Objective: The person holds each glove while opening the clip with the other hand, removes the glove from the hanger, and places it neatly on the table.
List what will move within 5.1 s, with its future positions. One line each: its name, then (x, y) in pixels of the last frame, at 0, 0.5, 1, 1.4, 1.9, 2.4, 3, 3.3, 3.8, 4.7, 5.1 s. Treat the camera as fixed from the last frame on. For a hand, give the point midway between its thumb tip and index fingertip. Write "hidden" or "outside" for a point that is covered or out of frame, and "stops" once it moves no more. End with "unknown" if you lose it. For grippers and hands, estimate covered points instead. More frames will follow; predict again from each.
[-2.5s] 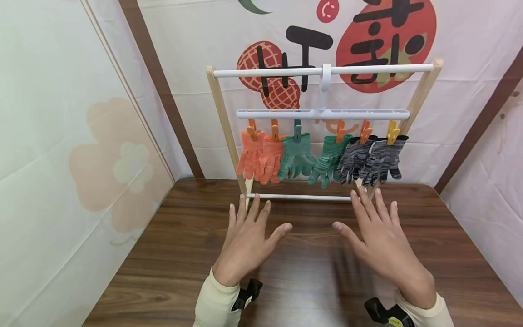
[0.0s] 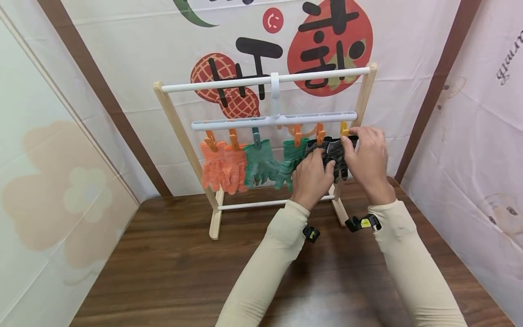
grey striped glove: (337, 159) (339, 164) (341, 169) (340, 171) (340, 173) (330, 183) (312, 203) (293, 216) (269, 230) (227, 257) (210, 268)
left hand: (318, 155) (320, 155) (320, 154) (320, 153) (320, 154) (310, 163) (293, 182) (276, 194) (251, 208) (209, 234) (191, 243)

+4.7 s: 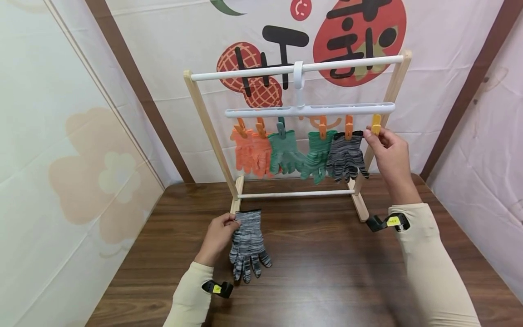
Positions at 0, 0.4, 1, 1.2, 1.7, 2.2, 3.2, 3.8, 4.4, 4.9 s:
grey striped glove: (249, 243) (232, 249) (224, 252) (217, 249) (220, 253) (209, 258) stops
grey striped glove: (346, 156) (346, 156) (346, 156) (346, 156) (346, 156) (346, 156) (346, 156) (341, 163) (341, 164) (340, 170)
left hand: (230, 221) (212, 229) (205, 233) (203, 231) (202, 232) (218, 217) (312, 155) (318, 147) (318, 147) (316, 152)
right hand: (355, 129) (353, 130) (354, 135) (354, 138) (350, 142) (345, 137) (335, 130) (333, 131) (329, 126) (327, 128)

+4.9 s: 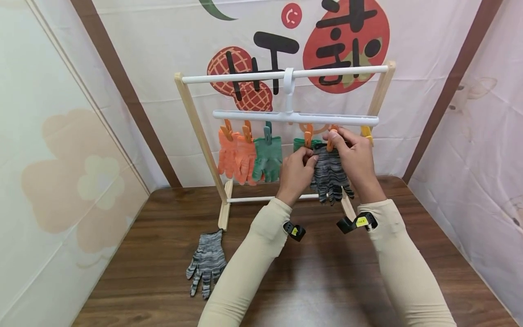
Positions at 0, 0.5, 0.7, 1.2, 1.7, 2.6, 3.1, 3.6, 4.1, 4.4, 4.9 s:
grey striped glove: (330, 174) (324, 179) (322, 183) (296, 206) (272, 226) (253, 254) (250, 254) (268, 266) stops
green glove: (303, 144) (303, 144) (303, 144) (303, 144) (303, 144) (303, 144) (303, 144) (303, 144) (303, 144) (303, 144) (314, 167)
white hanger with colored clips: (295, 118) (297, 117) (298, 117) (295, 117) (298, 116) (303, 116) (306, 116) (304, 116) (309, 117) stops
left hand: (306, 156) (303, 163) (300, 167) (273, 188) (249, 205) (223, 233) (219, 236) (222, 216) (271, 172) (285, 155) (290, 150)
right hand: (317, 132) (319, 130) (319, 132) (318, 133) (320, 132) (320, 133) (319, 136) (315, 142) (309, 145) stops

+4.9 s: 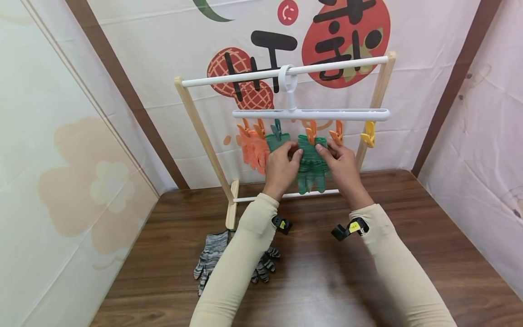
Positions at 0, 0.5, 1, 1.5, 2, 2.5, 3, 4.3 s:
green glove: (312, 164) (310, 164) (308, 165) (309, 166) (310, 169) (307, 178) (300, 196) (299, 241)
left hand: (291, 147) (292, 151) (290, 152) (291, 152) (292, 155) (289, 165) (282, 184) (275, 226)
right hand: (308, 141) (308, 136) (301, 133) (299, 128) stops

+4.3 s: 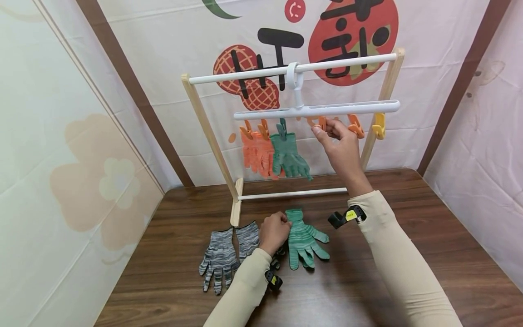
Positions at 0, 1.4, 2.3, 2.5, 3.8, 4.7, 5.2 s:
green glove: (304, 239) (293, 239) stops
green glove: (288, 156) (288, 156) (288, 156) (289, 151) (284, 162) (288, 166) (290, 175)
left hand: (280, 224) (262, 182) (265, 151) (266, 151) (268, 152) (269, 158) (272, 166)
right hand: (306, 124) (307, 133) (289, 141) (285, 141) (270, 125) stops

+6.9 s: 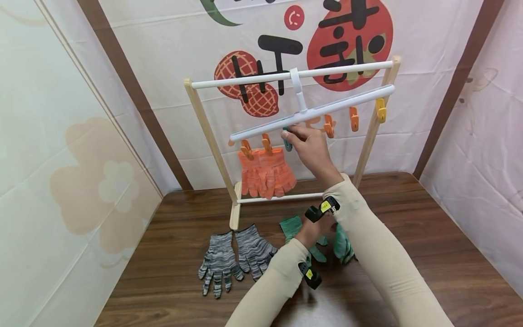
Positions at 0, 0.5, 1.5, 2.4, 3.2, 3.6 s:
right hand: (272, 130) (272, 131) (273, 132) (271, 133) (271, 141) (267, 155)

